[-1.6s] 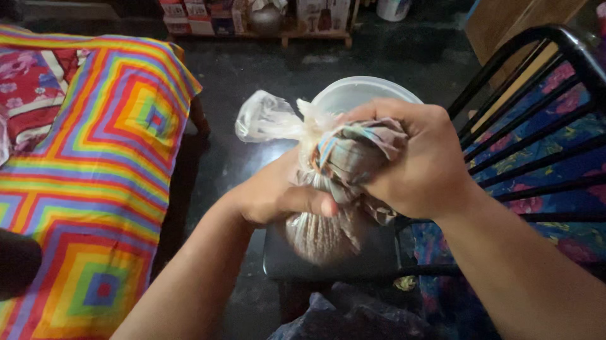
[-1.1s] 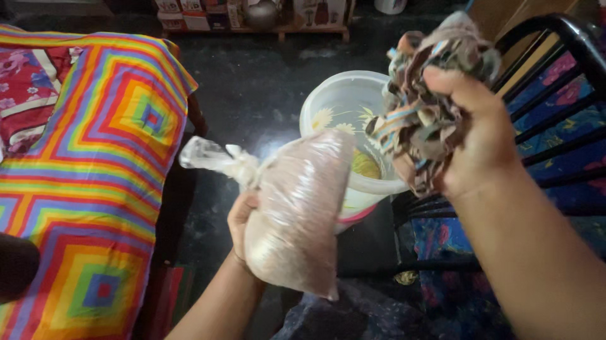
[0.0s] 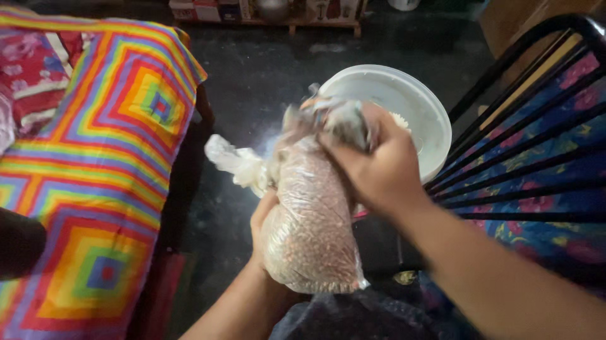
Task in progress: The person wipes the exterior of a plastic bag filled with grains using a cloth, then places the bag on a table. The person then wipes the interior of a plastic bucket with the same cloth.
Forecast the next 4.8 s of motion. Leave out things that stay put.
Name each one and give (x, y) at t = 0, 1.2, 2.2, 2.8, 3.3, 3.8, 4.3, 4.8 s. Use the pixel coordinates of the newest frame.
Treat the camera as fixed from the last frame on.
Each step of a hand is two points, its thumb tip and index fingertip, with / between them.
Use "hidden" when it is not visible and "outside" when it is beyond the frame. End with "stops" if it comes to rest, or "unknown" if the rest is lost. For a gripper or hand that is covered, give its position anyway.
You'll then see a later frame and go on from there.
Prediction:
knotted plastic bag of grains: (309, 217) (324, 206) (299, 191) (298, 214) (257, 176) (285, 205) (258, 192) (304, 264)
crumpled striped cloth rag: (331, 125) (364, 157) (335, 180) (365, 130) (303, 198) (288, 144) (279, 216) (256, 185)
left hand: (271, 182)/(319, 174) (289, 185)/(217, 117) (290, 184)/(315, 160) (264, 196)/(306, 175) (253, 187)/(290, 169) (262, 194)/(293, 184) (254, 200)/(285, 198) (258, 200)/(289, 186)
right hand: (321, 135)/(331, 101) (342, 175)/(308, 175) (324, 200)/(305, 179) (401, 100)/(355, 96) (310, 250)/(277, 207) (280, 159)/(268, 125) (279, 232)/(264, 223) (250, 219)/(249, 208)

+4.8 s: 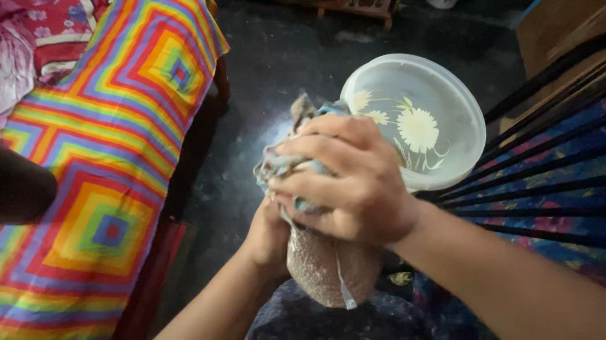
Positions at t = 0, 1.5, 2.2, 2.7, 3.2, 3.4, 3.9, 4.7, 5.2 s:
knotted plastic bag of grains: (327, 255) (285, 180) (312, 193) (285, 182) (315, 246) (309, 224) (274, 165) (273, 171) (316, 158)
crumpled striped cloth rag: (298, 165) (406, 137) (373, 153) (335, 211) (282, 176) (298, 153) (291, 226) (341, 257) (408, 159)
left hand: (290, 181)/(323, 172) (254, 175)/(287, 150) (258, 157)/(323, 153) (260, 172)/(317, 174) (271, 178)/(316, 170) (275, 177)/(313, 173) (258, 172)/(287, 163) (232, 159)/(267, 136) (211, 160)/(267, 143)
right hand: (285, 199)/(288, 187) (424, 107)/(420, 97) (337, 180)/(327, 134) (318, 247)/(292, 203) (282, 204)/(268, 171) (288, 176)/(273, 140) (301, 247)/(279, 222) (329, 213)/(315, 197) (372, 173)/(371, 135)

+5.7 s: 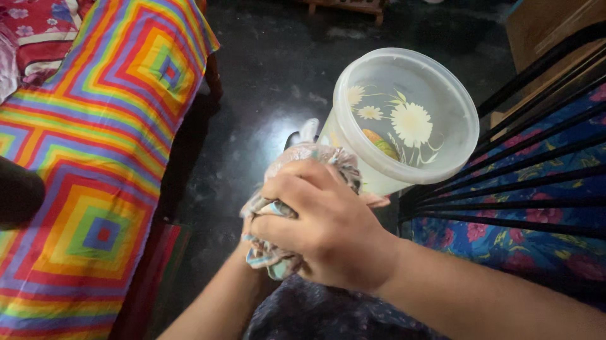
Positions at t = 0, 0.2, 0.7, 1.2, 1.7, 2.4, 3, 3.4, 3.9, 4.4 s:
knotted plastic bag of grains: (303, 159) (302, 204) (295, 220) (282, 170) (269, 190) (276, 195) (265, 177) (267, 173) (255, 178) (258, 199)
crumpled striped cloth rag: (276, 236) (355, 143) (292, 168) (284, 234) (300, 170) (326, 138) (276, 228) (280, 242) (281, 223) (337, 175)
left hand: (289, 184)/(317, 174) (276, 190)/(317, 179) (285, 189)/(296, 169) (256, 189)/(291, 180) (241, 175)/(290, 164) (252, 189)/(289, 176) (232, 185)/(274, 170) (236, 183)/(280, 175) (236, 189)/(280, 174) (282, 195)/(296, 176)
right hand: (290, 251)/(264, 233) (328, 160)/(334, 137) (285, 185)/(279, 159) (291, 257)/(272, 222) (282, 201)/(287, 145) (305, 149)/(311, 108) (271, 269)/(252, 202) (287, 252)/(267, 237) (273, 236)/(262, 205) (314, 156)/(312, 164)

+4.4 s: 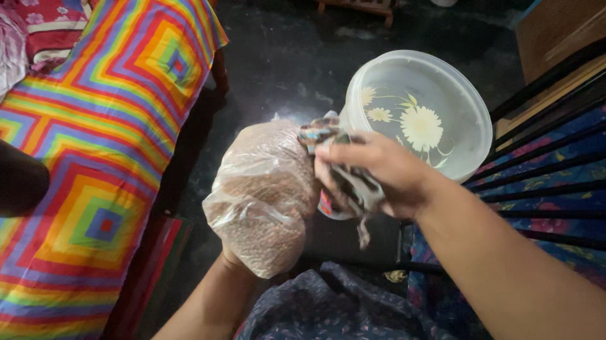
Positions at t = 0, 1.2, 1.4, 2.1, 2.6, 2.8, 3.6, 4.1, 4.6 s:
knotted plastic bag of grains: (263, 196) (261, 187) (268, 173) (280, 198) (296, 182) (279, 164) (292, 218) (269, 199) (283, 217)
crumpled striped cloth rag: (346, 175) (280, 211) (288, 241) (341, 164) (339, 167) (299, 217) (323, 156) (353, 175) (361, 149)
left hand: (287, 193)/(302, 174) (246, 188)/(293, 175) (239, 182)/(288, 173) (228, 173)/(301, 165) (241, 173)/(309, 166) (259, 176)/(308, 173) (267, 184)/(299, 170) (265, 184)/(299, 174) (278, 196)/(312, 192)
right hand: (323, 155)/(320, 163) (285, 235)/(273, 182) (278, 249)/(270, 211) (321, 187)/(323, 176) (317, 200)/(315, 150) (307, 252)/(291, 203) (306, 177)/(313, 134) (326, 202)/(320, 169) (331, 151)/(346, 123)

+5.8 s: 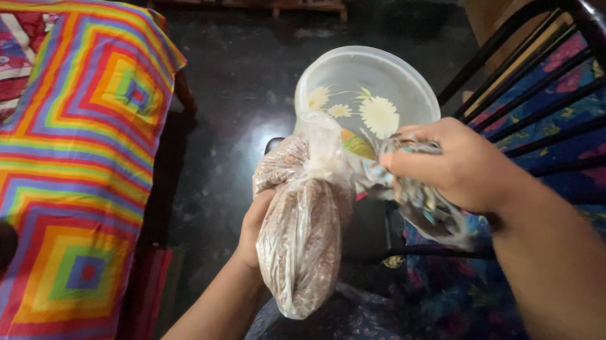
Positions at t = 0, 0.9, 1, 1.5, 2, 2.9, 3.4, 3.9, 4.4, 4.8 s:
knotted plastic bag of grains: (301, 217) (272, 231) (274, 237) (267, 235) (264, 224) (279, 195) (282, 207) (275, 210) (278, 218) (280, 234)
crumpled striped cloth rag: (417, 187) (342, 223) (335, 227) (318, 204) (352, 206) (353, 215) (387, 218) (333, 233) (339, 242) (345, 238)
left hand: (275, 190)/(306, 189) (256, 200)/(240, 160) (266, 213)/(231, 155) (263, 180)/(279, 174) (186, 190)/(217, 194) (249, 186)/(281, 170) (217, 176)/(244, 174) (216, 174)/(244, 177) (237, 180)/(268, 170) (216, 184)/(249, 192)
right hand: (388, 161)/(383, 166) (286, 154)/(292, 190) (279, 159)/(288, 193) (277, 148)/(266, 160) (315, 192)/(313, 181) (324, 183)/(331, 182) (344, 202)/(340, 196) (300, 211)/(307, 205) (299, 216)/(309, 212) (304, 212)/(311, 205)

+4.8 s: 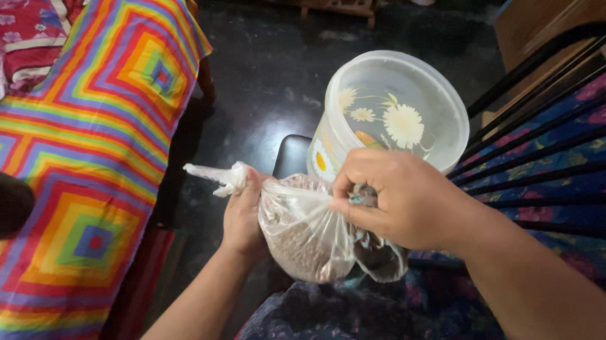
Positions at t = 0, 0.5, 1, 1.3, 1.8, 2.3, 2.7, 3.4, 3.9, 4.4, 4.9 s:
knotted plastic bag of grains: (305, 229) (298, 226) (299, 218) (297, 218) (294, 224) (307, 216) (301, 204) (304, 184) (326, 198) (329, 240) (296, 201)
crumpled striped cloth rag: (377, 241) (360, 260) (366, 249) (360, 250) (353, 238) (380, 211) (383, 239) (395, 199) (371, 211) (365, 228) (372, 242)
left hand: (245, 171)/(275, 184) (245, 174)/(272, 187) (240, 173)/(267, 187) (237, 173)/(263, 186) (239, 173)/(282, 180) (246, 169)/(280, 177) (236, 167)/(276, 167) (243, 162)/(280, 154) (312, 173)/(321, 139) (346, 204)/(345, 184) (255, 163)/(290, 165)
right hand: (338, 209)/(345, 203) (329, 236)/(332, 223) (335, 236)/(340, 217) (332, 221)/(336, 218) (332, 210)/(332, 204) (353, 179)/(353, 171) (347, 214)/(350, 205) (370, 168)/(378, 163) (342, 177)/(346, 172) (332, 190)/(320, 179) (335, 256)/(337, 159)

